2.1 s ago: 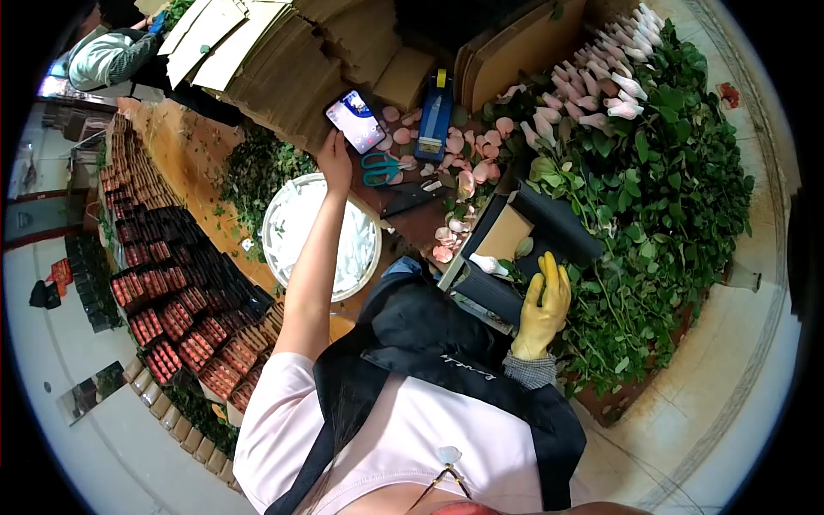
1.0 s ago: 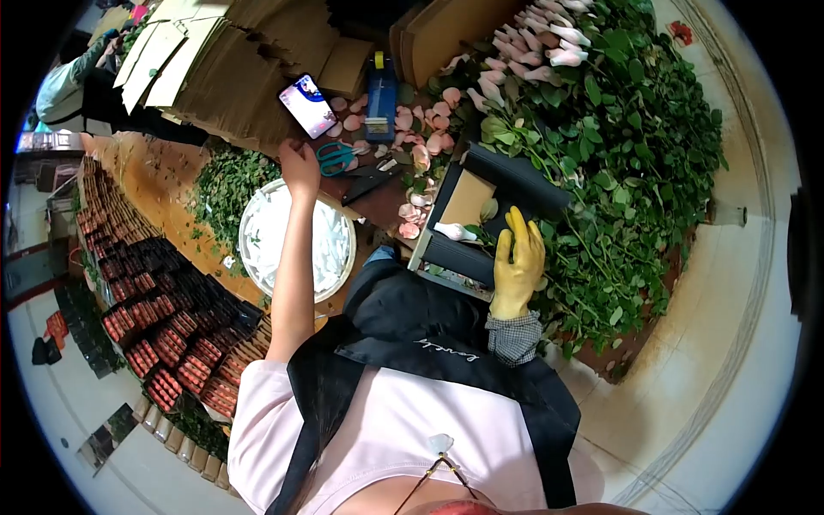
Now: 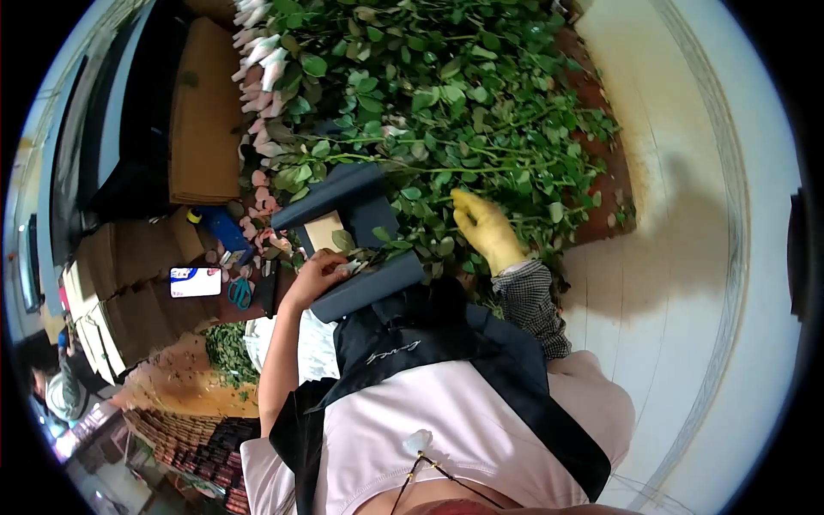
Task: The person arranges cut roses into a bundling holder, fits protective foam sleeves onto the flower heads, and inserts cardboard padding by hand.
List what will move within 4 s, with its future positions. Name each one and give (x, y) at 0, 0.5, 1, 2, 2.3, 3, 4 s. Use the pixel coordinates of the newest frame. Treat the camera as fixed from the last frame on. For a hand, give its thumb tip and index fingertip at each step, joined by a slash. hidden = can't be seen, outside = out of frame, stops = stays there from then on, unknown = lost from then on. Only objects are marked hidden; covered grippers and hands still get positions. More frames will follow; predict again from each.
long-stemmed pink rose: (390, 131) (282, 164) (357, 77) (360, 77) (360, 77) (361, 77) (366, 143)
long-stemmed pink rose: hidden hidden hidden (320, 232) (335, 259) hidden hidden
left hand: (347, 274)/(345, 263) (348, 275)/(343, 262) (348, 275)/(341, 263) (344, 274)/(338, 262) (341, 276)/(339, 255) (337, 266)/(337, 247) (339, 266)/(338, 247)
right hand: (455, 213)/(456, 191) (461, 108)/(448, 96) (472, 96)/(471, 81) (458, 224)/(454, 217) (460, 221)/(454, 207) (462, 98)/(471, 94) (346, 10)/(359, 6)

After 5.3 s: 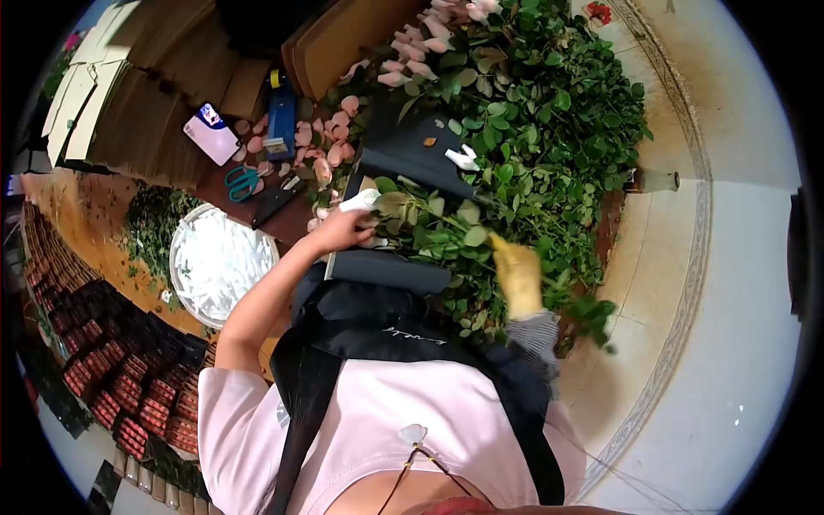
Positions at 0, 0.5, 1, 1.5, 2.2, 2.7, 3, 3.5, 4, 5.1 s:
long-stemmed pink rose: (360, 201) (372, 208) (381, 208) (381, 208) (381, 208) (381, 208) (381, 208) (381, 208) (381, 208) hidden
long-stemmed pink rose: hidden hidden hidden (479, 112) (471, 145) (471, 152) (459, 156) stops
long-stemmed pink rose: hidden hidden hidden hidden hidden hidden hidden hidden (437, 83) (368, 20)
left hand: (374, 230)/(367, 220) (370, 233)/(374, 215) (372, 234)/(378, 216) (373, 234)/(378, 216) (371, 232)/(380, 213) (370, 231)/(379, 214) (369, 232)/(378, 214) (370, 231)/(380, 213) (372, 232)/(379, 213) (370, 230)/(380, 198)
right hand: (503, 249)/(491, 237) (467, 268)/(466, 257) (551, 158)/(554, 152) (614, 213)/(617, 203) (548, 212)/(552, 199) (532, 204)/(534, 193) (517, 207)/(519, 194) (508, 143)/(509, 133) (578, 162)/(583, 150) (595, 143)/(600, 126)

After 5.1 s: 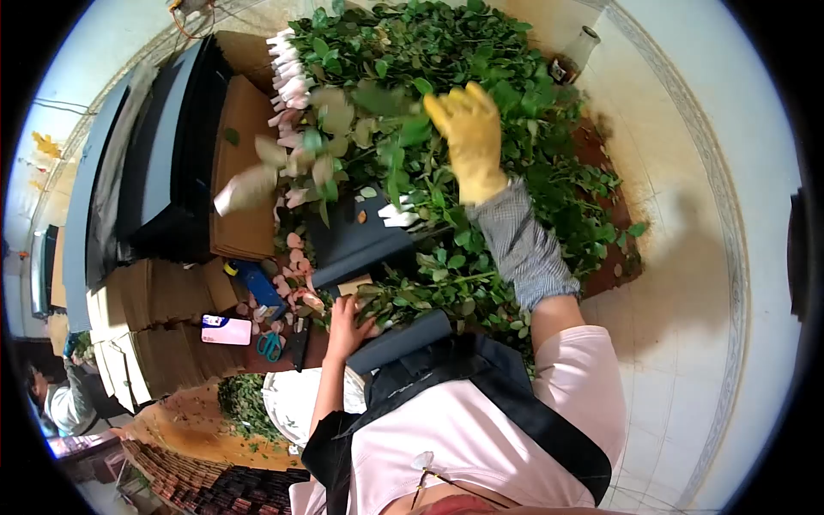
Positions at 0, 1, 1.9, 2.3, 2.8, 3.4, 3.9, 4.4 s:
long-stemmed pink rose: (393, 211) (393, 211) (393, 211) (393, 211) (393, 211) (392, 212) (404, 163) (338, 284)
long-stemmed pink rose: (234, 196) (324, 50) stops
long-stemmed pink rose: hidden (344, 138) (358, 280) (350, 291) (351, 293) hidden hidden hidden
right hand: (445, 111)/(432, 94) (494, 112)/(491, 110) (510, 265)/(507, 261) (492, 270)/(491, 257) (499, 251)/(499, 238) (505, 185)/(503, 178) (551, 139)/(545, 126) (480, 265)/(471, 257)

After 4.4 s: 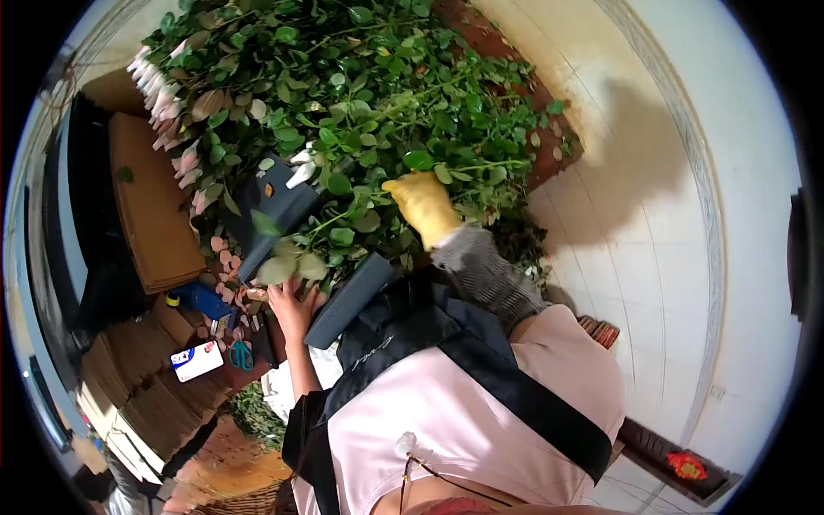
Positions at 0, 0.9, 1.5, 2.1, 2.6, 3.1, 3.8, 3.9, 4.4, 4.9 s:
long-stemmed pink rose: hidden hidden (289, 329) (309, 303) (315, 300) stops
long-stemmed pink rose: hidden hidden (292, 278) (292, 278) (292, 278) (292, 278) (300, 269) (299, 268) (305, 261) (305, 261)
long-stemmed pink rose: (268, 268) (285, 257) (264, 279) stops
bunch of white foam sleeves: hidden hidden hidden hidden (266, 335) hidden hidden hidden hidden (283, 318)
left hand: (313, 289)/(289, 270) (315, 285)/(291, 267) (285, 316)/(280, 311) (309, 307)/(310, 315) (260, 337)/(264, 341) (294, 292)/(300, 300) (286, 280)/(284, 284) (275, 293)/(277, 293) (284, 274)/(279, 278) (266, 303)/(267, 308)
right hand: (399, 192)/(388, 187) (387, 200)/(382, 193) (316, 297)/(290, 293) (327, 291)/(330, 276) (320, 289)/(323, 278) (324, 276)/(322, 267) (314, 258)/(310, 247) (318, 253)/(315, 242) (317, 244)/(310, 233) (315, 238)/(308, 231)

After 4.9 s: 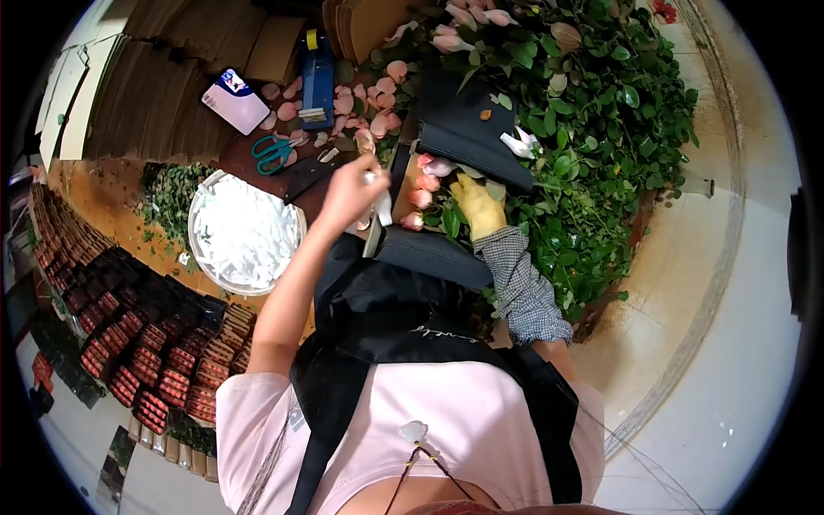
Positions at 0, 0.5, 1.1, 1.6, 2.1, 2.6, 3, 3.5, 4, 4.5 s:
long-stemmed pink rose: (421, 198) (421, 198) (421, 198) (421, 198) (442, 215) stops
bunch of white foam sleeves: (380, 200) (328, 213) (279, 228) hidden hidden hidden hidden hidden hidden hidden
left hand: (389, 173)/(377, 173) (434, 176)/(422, 176) (273, 230)/(262, 234) (391, 202)/(389, 185) (432, 221)/(435, 206) (446, 229)/(450, 213) (444, 235)/(443, 227) (437, 226)/(447, 209) (438, 197)/(433, 191) (437, 222)/(440, 209)
right hand: (460, 185)/(462, 173) (455, 186)/(457, 173) (454, 179)/(458, 169) (452, 200)/(455, 180) (444, 225)/(444, 208) (452, 230)/(453, 211) (451, 225)/(457, 214) stops

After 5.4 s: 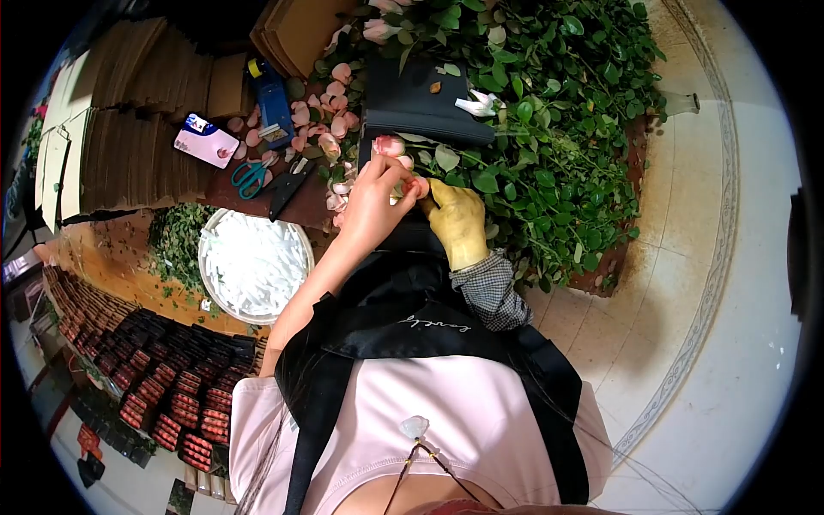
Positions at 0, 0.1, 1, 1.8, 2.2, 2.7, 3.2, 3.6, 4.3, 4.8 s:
long-stemmed pink rose: (416, 187) (415, 188) (414, 187) (414, 185) (414, 186) (392, 181) (386, 188) stops
pink rose petal: hidden (411, 187) (326, 149) (338, 139) hidden hidden hidden hidden hidden hidden
left hand: (414, 189)/(408, 180) (415, 190)/(409, 181) (326, 162)/(322, 159) (347, 158)/(334, 169) (402, 185)/(398, 176) (405, 227)/(396, 221) (359, 178)/(361, 178) (361, 183)/(365, 177) (414, 212)/(406, 212) (412, 200)/(401, 193)
right hand: (421, 197)/(428, 187) (421, 198)/(428, 187) (421, 200)/(427, 186) (422, 198)/(429, 188) (422, 198)/(428, 188) (408, 193)/(416, 184) (400, 204)/(402, 181) (398, 210)/(403, 188) (402, 179)/(409, 172) (411, 163)/(418, 156)

